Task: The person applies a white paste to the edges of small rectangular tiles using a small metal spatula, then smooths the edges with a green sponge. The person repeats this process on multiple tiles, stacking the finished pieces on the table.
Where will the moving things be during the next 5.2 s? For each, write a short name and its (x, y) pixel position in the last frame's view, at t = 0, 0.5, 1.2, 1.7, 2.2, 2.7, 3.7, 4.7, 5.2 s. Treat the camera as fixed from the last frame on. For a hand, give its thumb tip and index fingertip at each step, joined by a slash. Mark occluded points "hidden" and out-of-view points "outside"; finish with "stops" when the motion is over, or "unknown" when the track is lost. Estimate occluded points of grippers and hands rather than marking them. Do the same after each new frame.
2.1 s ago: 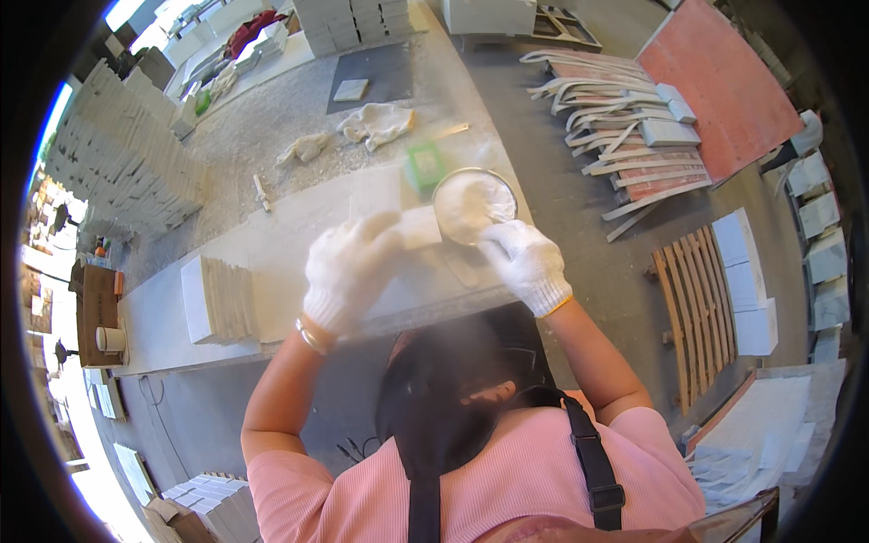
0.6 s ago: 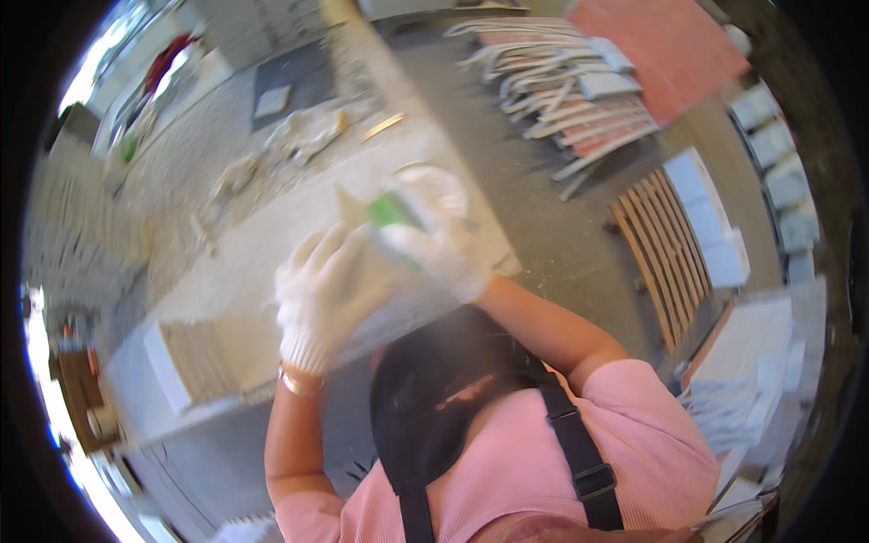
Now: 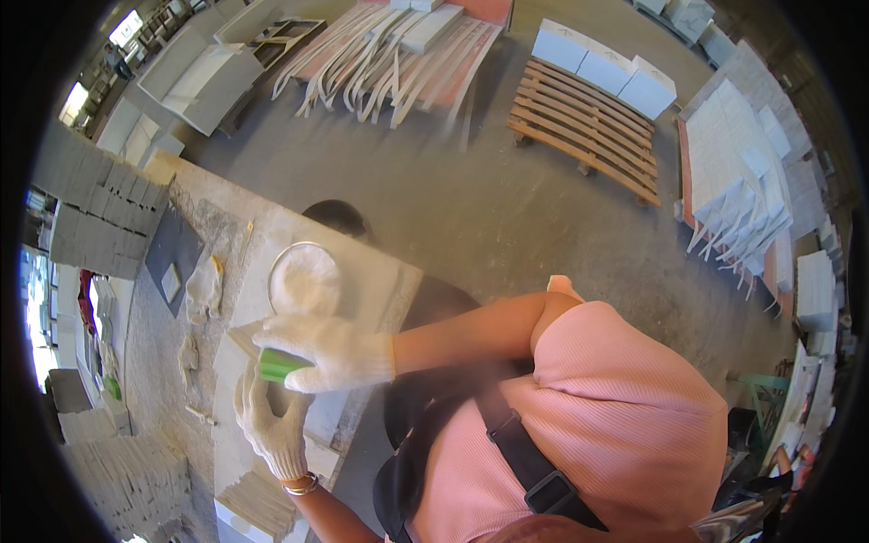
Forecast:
green sponge block: (284, 365) (267, 342) (268, 351) (264, 342) (282, 369) (278, 333) (296, 353) (266, 343) (293, 314)
white marble tile: (282, 392) (280, 381) (282, 391) (278, 383) (279, 396) (285, 378) (287, 378) (278, 384) (268, 376)
left hand: (306, 396)/(261, 366) (304, 396)/(259, 365) (300, 402)/(259, 368) (303, 401)/(257, 369) (306, 403)/(260, 371) (310, 397)/(265, 370) (316, 386)/(269, 358) (302, 398)/(257, 366) (292, 385)/(244, 365)
right hand: (283, 366)/(259, 328) (281, 363)/(253, 323) (278, 372)/(246, 327) (273, 365)/(249, 328) (284, 370)/(255, 333) (287, 355)/(263, 317) (301, 353)/(269, 314) (277, 360)/(247, 322) (289, 324)/(271, 278)

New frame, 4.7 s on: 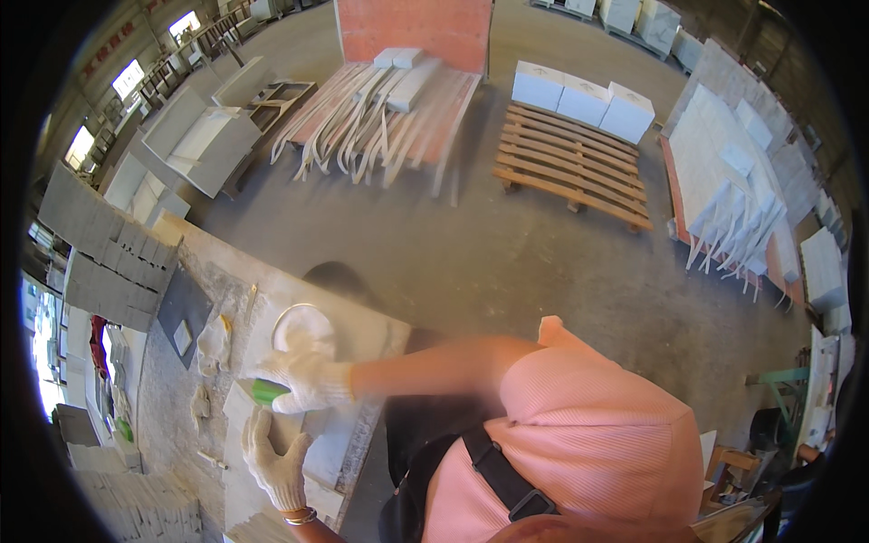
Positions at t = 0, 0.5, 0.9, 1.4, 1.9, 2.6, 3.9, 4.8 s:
green sponge block: (270, 392) (293, 366) (319, 346) (328, 359) (283, 379) (303, 385) (304, 360) (294, 368)
white marble tile: (282, 429) (273, 421) (300, 441) (300, 435) (303, 442) (300, 439) stops
left hand: (305, 442)/(263, 412) (295, 430)/(251, 412) (286, 426)/(261, 416) (285, 426)/(262, 412) (285, 434)/(264, 418) (282, 438)/(262, 421) (287, 428)/(263, 413) (285, 427)/(261, 413)
right hand: (281, 407)/(253, 373) (289, 375)/(273, 335) (300, 375)/(278, 335) (306, 391)/(284, 349) (290, 405)/(260, 360) (296, 403)/(275, 358) (305, 392)/(275, 354) (296, 406)/(257, 375)

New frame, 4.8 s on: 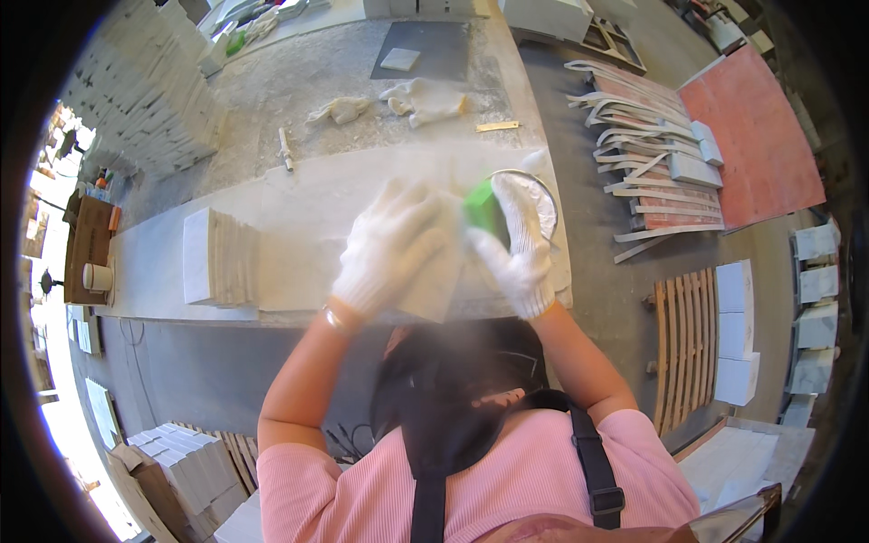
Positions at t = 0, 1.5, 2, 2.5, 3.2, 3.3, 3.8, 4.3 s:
green sponge block: (483, 210) (472, 150) stops
white marble tile: (429, 258) (437, 240) (508, 274) (551, 300) (582, 330) (571, 335) (555, 352) (547, 363)
left hand: (438, 240)/(434, 202) (440, 270)/(421, 197) (489, 311)/(490, 235) (525, 327)/(546, 257) (565, 361)/(567, 291) (569, 360)/(573, 297) (565, 354)/(585, 343) (525, 338)/(565, 364)
right hand: (472, 243)/(493, 186) (470, 200)/(486, 149) (574, 221)/(571, 190) (587, 323)/(579, 289) (588, 334)/(608, 296) (622, 313)/(633, 289) (575, 349)/(579, 321) (584, 344)/(587, 315)

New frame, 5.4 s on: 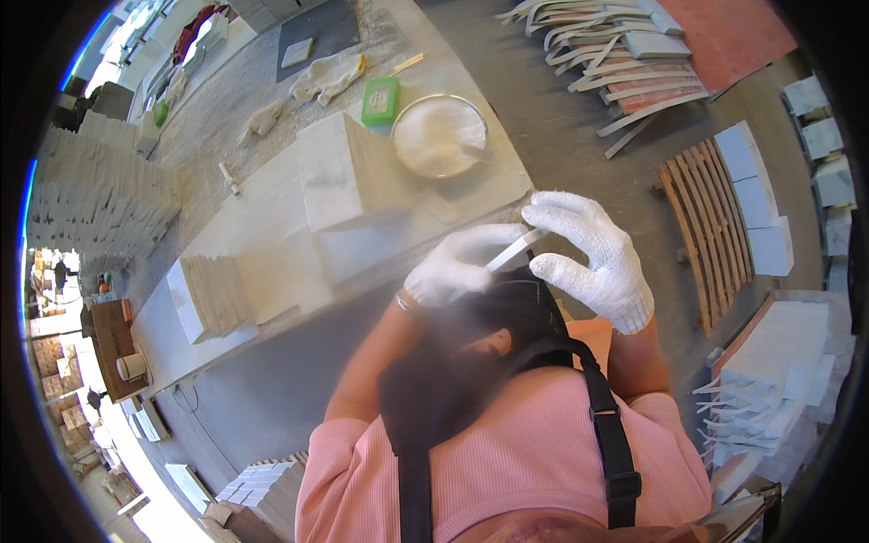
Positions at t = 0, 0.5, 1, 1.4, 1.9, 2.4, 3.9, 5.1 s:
white marble tile: (509, 254) (506, 226) (503, 251) (498, 252) (504, 239) (497, 220) (506, 232) (507, 247)
left hand: (493, 285)/(522, 237) (518, 271)/(484, 187) (506, 257)/(499, 230) (497, 239)/(501, 220) (473, 213)/(491, 205) (458, 197)/(473, 188) (470, 208)/(491, 200) (489, 224)/(505, 221)
right hand: (542, 262)/(536, 214) (531, 242)/(530, 198) (536, 204)/(521, 193) (574, 207)/(559, 191) (529, 228)/(519, 213) (530, 258)/(518, 234) (531, 243)/(516, 229) (511, 282)/(509, 258)

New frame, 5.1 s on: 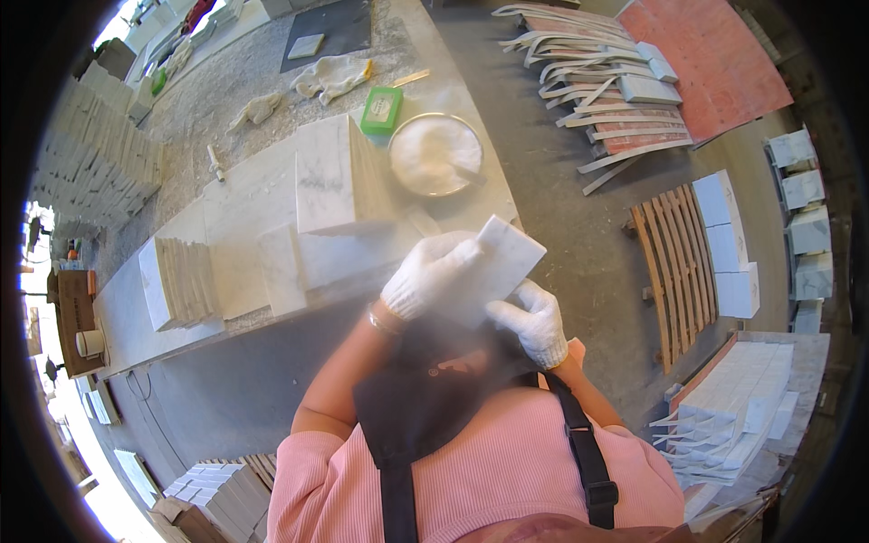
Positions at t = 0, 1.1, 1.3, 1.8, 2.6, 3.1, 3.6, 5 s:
white marble tile: (489, 271) (369, 318) (292, 319) (275, 271) (283, 266) stops
white marble tile: (323, 174) (323, 174) (323, 174) (323, 174) (323, 174) (341, 172) (336, 168) (346, 172)
left hand: (479, 247)/(492, 246) (354, 300)/(360, 285) (266, 288)/(267, 274) (272, 240)/(249, 226) (295, 207)/(281, 182) (357, 238)/(311, 193) (372, 231)/(319, 176) (373, 238)/(319, 166)
right hand: (490, 306)/(488, 282) (541, 240)/(534, 222) (522, 245)/(515, 227) (510, 250)/(503, 233) (491, 229)/(487, 211) (486, 170)/(492, 149) (383, 206)/(375, 167) (452, 216)/(446, 199)

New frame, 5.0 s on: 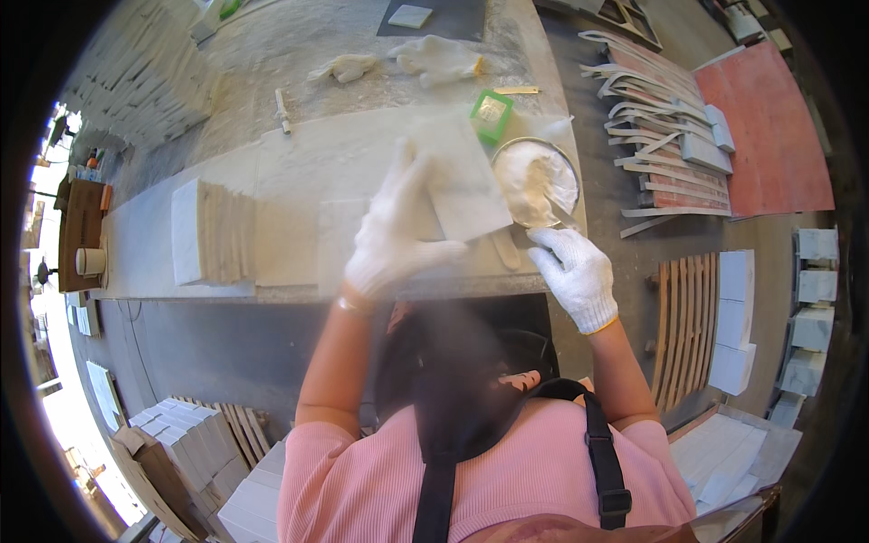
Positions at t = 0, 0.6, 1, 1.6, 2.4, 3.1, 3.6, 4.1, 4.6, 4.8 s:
small metal spatula: (561, 217) (557, 200) (557, 206) (549, 194) (481, 202) (469, 214) (480, 202) (478, 222) (555, 203) (552, 205)
right hand: (538, 251)/(538, 233) (571, 214)/(573, 198) (575, 211)/(568, 201) (578, 202)/(566, 191) (514, 217)/(504, 194) (501, 247)/(484, 213) (500, 232)/(487, 195) (507, 255)/(490, 222) (568, 202)/(568, 192) (563, 200)/(568, 186)

